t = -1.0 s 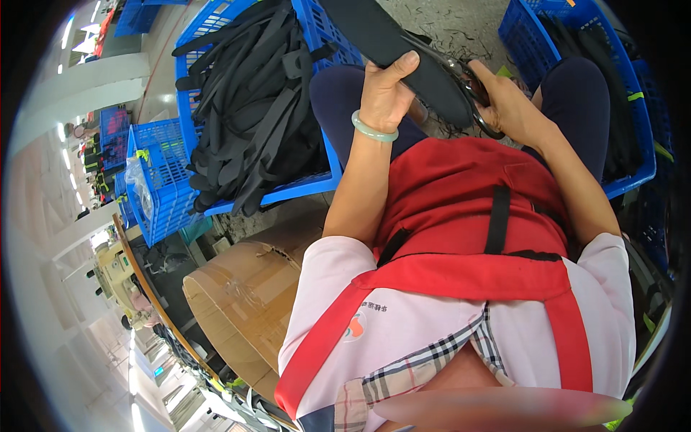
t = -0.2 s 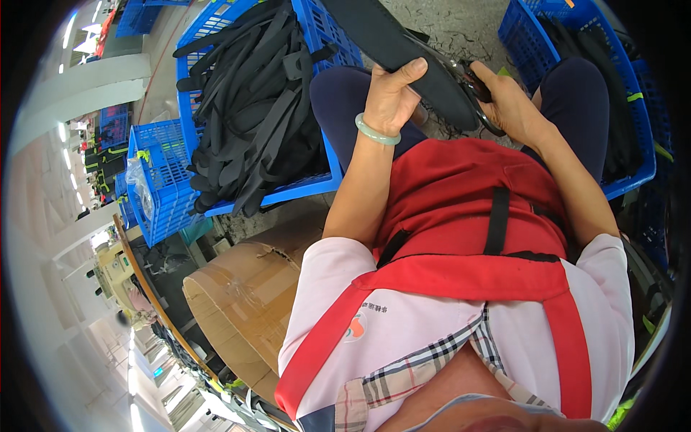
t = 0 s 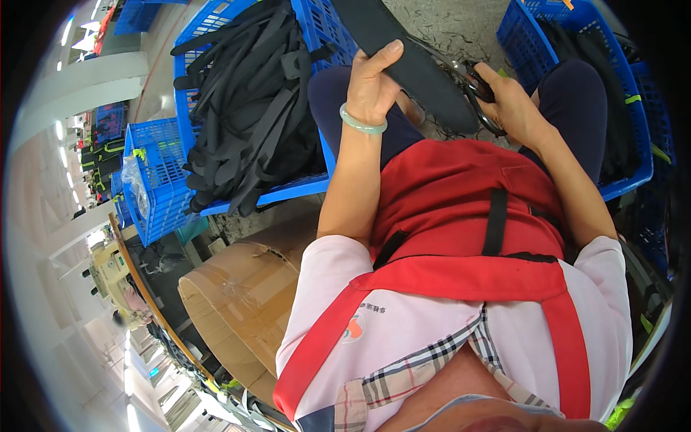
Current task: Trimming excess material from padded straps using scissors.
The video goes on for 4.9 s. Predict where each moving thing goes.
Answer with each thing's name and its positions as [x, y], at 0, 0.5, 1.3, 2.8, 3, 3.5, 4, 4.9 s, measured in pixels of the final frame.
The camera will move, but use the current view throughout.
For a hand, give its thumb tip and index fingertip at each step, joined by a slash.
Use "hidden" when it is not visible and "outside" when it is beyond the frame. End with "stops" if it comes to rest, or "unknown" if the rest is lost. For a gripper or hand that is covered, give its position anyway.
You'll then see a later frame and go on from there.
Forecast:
long black padded strap: [402, 56] [404, 53] [411, 60] [418, 71] [419, 72] [428, 76] [425, 76] [434, 83]
left hand: [400, 49]/[395, 38] [419, 59]/[409, 46] [426, 62]/[418, 47] [417, 69]/[407, 54] [415, 67]/[405, 52] [415, 65]/[411, 52] [406, 59]/[402, 48] [418, 64]/[408, 52]
right hand: [470, 101]/[473, 82] [462, 109]/[469, 79] [467, 99]/[471, 79] [488, 107]/[482, 84] [484, 109]/[480, 84] [478, 105]/[481, 86] [476, 105]/[475, 86] [470, 103]/[471, 78]

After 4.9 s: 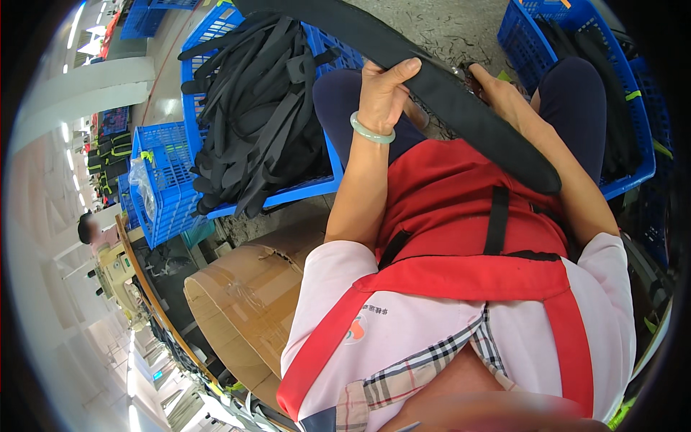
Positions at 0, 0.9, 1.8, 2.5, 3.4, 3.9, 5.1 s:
long black padded strap: [432, 82] [436, 85] [440, 94] [439, 97] [448, 101] stops

